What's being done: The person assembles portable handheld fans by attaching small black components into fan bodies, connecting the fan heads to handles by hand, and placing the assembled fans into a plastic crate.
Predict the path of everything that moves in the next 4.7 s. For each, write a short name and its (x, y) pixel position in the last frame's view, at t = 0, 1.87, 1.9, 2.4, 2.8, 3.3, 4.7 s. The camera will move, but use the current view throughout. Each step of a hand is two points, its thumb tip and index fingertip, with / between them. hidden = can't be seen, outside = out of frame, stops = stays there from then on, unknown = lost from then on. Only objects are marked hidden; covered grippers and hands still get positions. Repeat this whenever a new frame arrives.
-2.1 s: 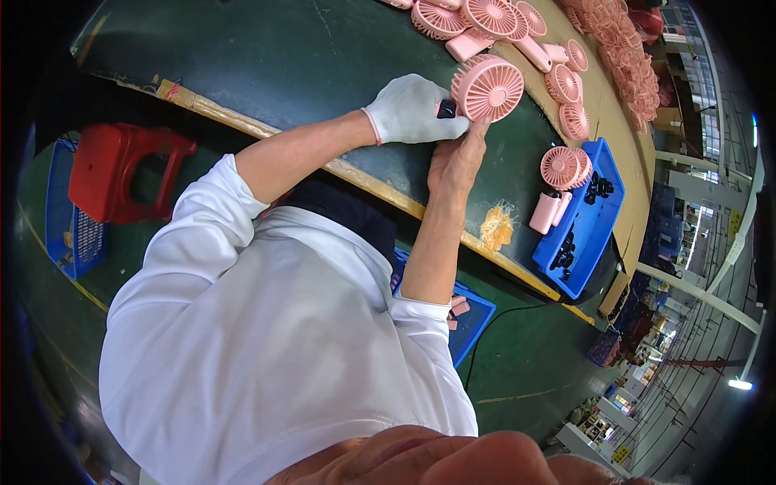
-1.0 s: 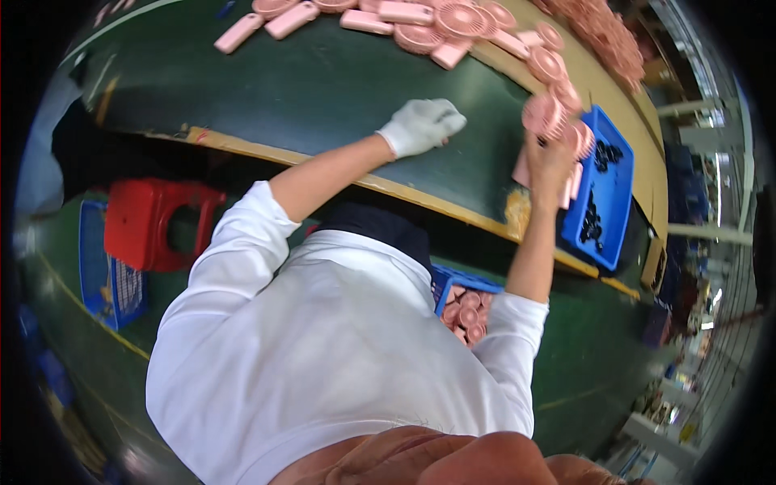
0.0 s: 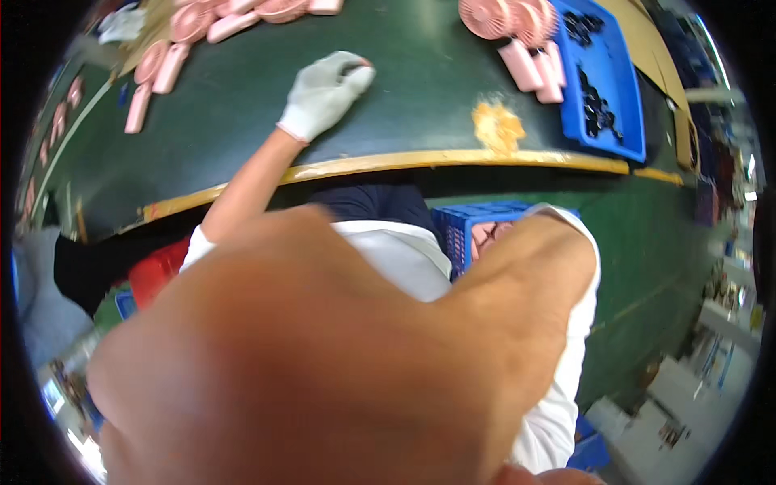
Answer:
pink handheld fan: (144, 81) (162, 84) (163, 85) (171, 99) (166, 110) (328, 46) (378, 66)
small black fan component: hidden (644, 111) (649, 115) (539, 101) (503, 87) (369, 64) hidden
left hand: (369, 72)/(365, 70) (165, 97)/(155, 99) (165, 97)/(155, 101) (171, 105)/(162, 127) (161, 118)/(177, 105) (341, 62)/(355, 73) (382, 84)/(383, 102)
right hand: (296, 413)/(340, 404) (640, 113)/(647, 111) (646, 118)/(651, 116) (532, 108)/(545, 108) (480, 97)/(503, 92) (363, 71)/(366, 66) (418, 73)/(379, 70)

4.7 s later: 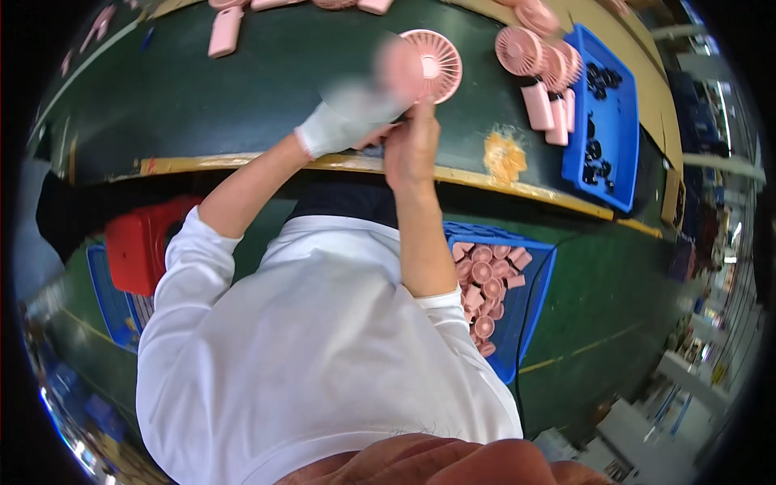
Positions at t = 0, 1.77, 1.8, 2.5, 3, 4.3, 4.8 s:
pink handheld fan: (526, 73) (468, 138) (470, 153) hidden hidden hidden hidden
pink handheld fan: (554, 87) (502, 127) (504, 141) hidden hidden hidden hidden
pink handheld fan: (410, 87) (527, 136) (528, 150) hidden hidden hidden hidden
pink handheld fan: (227, 17) (227, 17) (227, 17) (227, 17) (227, 12) (256, 42) (345, 79)
small black fan component: hidden hidden hidden hidden hidden (398, 129) (348, 94)
left hand: (395, 100)/(389, 116) (386, 83)/(388, 72) (386, 83)/(388, 72) (354, 86)/(350, 62) (237, 10)/(218, 24) (254, 49)/(233, 63) (301, 80)/(338, 85)
right hand: (430, 96)/(394, 86) (471, 158)/(488, 150) (468, 175)/(487, 169) (472, 334)/(484, 337) (527, 191)/(538, 193) (431, 149)/(434, 148) (366, 121)/(384, 113)

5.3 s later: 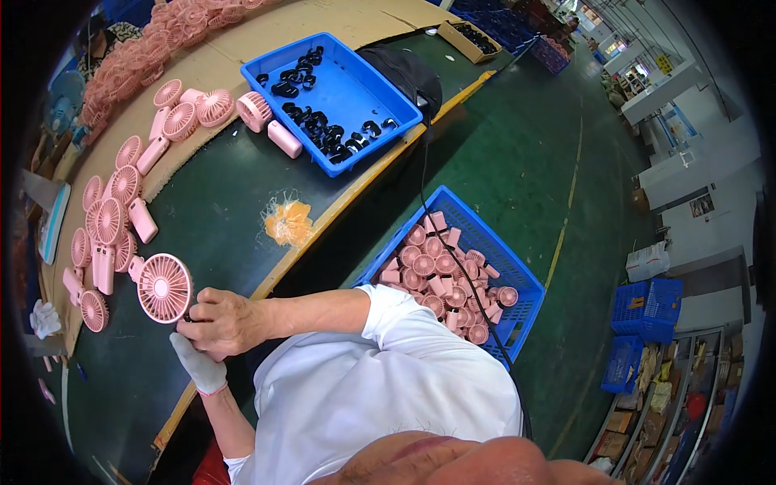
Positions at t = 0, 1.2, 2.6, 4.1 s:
pink handheld fan: (176, 303) (219, 243) (252, 147) (252, 147)
small black fan component: (189, 316) (224, 252) (256, 150) (256, 150)
left hand: (166, 332)/(188, 314) (216, 290)/(224, 269) (170, 306)/(155, 299) (164, 275)/(152, 282)
right hand: (203, 349)/(201, 341) (227, 244)/(224, 226) (313, 105)/(315, 97) (346, 106)/(344, 108)

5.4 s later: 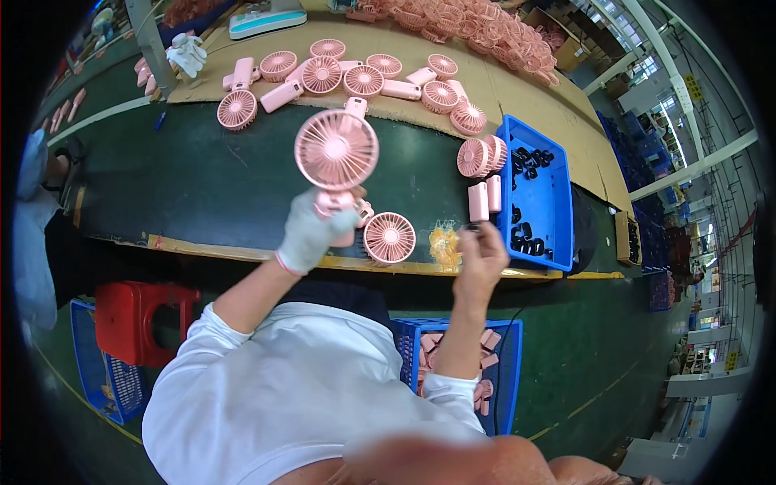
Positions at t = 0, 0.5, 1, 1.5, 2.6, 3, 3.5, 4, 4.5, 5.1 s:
pink handheld fan: (337, 172) (366, 200) (373, 201) (365, 218) (416, 258) (442, 254) (466, 285) (462, 233) (457, 167) (466, 174)
pink handheld fan: (373, 227) (373, 227) (373, 227) (373, 227) (373, 227) (373, 227) (373, 227) (373, 227) (359, 219) (365, 233)
small black fan component: (470, 228) (394, 257) (398, 277) (422, 286) (405, 278) (428, 259) (467, 279) (454, 244) (461, 214) (467, 184)
left hand: (352, 210)/(358, 194) (385, 255)/(386, 234) (386, 265)/(389, 233) (386, 271)/(382, 252) (391, 272)/(404, 280) (415, 230)/(433, 261) (435, 295)/(433, 255) (418, 275)/(409, 264) (364, 232)/(348, 215) (360, 253)/(340, 233)
right hand: (462, 232)/(469, 223) (384, 262)/(389, 246) (390, 284)/(404, 260) (420, 298)/(432, 268) (420, 268)/(399, 241) (444, 259)/(443, 230) (483, 313)/(461, 262) (450, 243)/(444, 226) (451, 173)/(466, 175) (540, 229)/(543, 220)

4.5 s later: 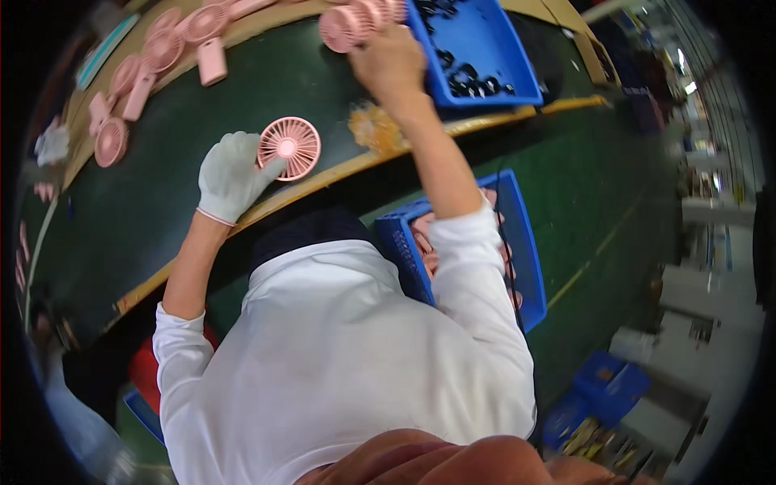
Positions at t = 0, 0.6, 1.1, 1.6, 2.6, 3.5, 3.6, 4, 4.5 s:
pink handheld fan: (349, 40) (365, 43) (365, 43) (365, 43) (365, 43) (365, 43) (365, 43) (365, 43) (355, 33)
pink handheld fan: (272, 150) (281, 162) (237, 149) (224, 171) (295, 142) (316, 55) (312, 52) (311, 54) (331, 62)
small black fan component: (374, 87) (373, 52) (373, 52) (373, 52) (373, 52) hidden hidden hidden hidden
small black fan component: hidden (500, 64) (335, 134) (321, 140) (295, 151) (323, 60) (320, 55) hidden hidden
left hand: (281, 162)/(257, 154) (289, 184)/(260, 176) (246, 163)/(233, 174) (190, 191)/(223, 164) (255, 150)/(298, 165) (286, 162)/(282, 141) (289, 163)/(286, 147) (293, 166)/(290, 152) (293, 170)/(290, 157)
right hand: (353, 51)/(373, 44) (494, 72)/(494, 63) (337, 135)/(326, 129) (224, 198)/(225, 187) (313, 128)/(281, 163) (339, 75)/(360, 66) (331, 78)/(355, 64) (324, 67)/(332, 59) (336, 65)/(357, 57)

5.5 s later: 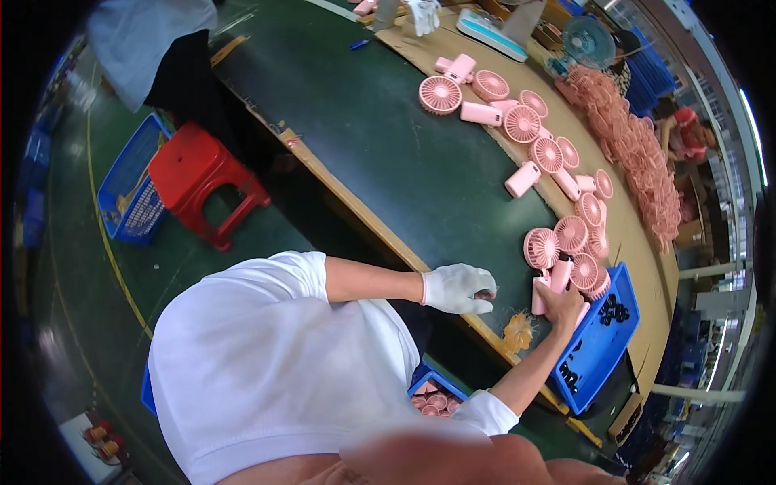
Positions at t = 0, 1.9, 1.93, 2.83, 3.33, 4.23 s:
pink handheld fan: (582, 283) (537, 280) (536, 280) (499, 381) hidden hidden
pink handheld fan: (566, 251) (536, 274) (535, 274) (476, 399) hidden hidden
pink handheld fan: (541, 267) (530, 217) (532, 221) (442, 364) (421, 423) hidden
left hand: (485, 306)/(484, 295) (531, 231)/(528, 233) (531, 233)/(528, 234) (419, 395)/(447, 373) (387, 425)/(398, 418) (409, 320)/(428, 309)
right hand: (536, 284)/(565, 278) (510, 249)/(521, 257) (506, 247)/(520, 256) (441, 387)/(467, 371) (424, 412)/(426, 404) (588, 342)/(593, 349)

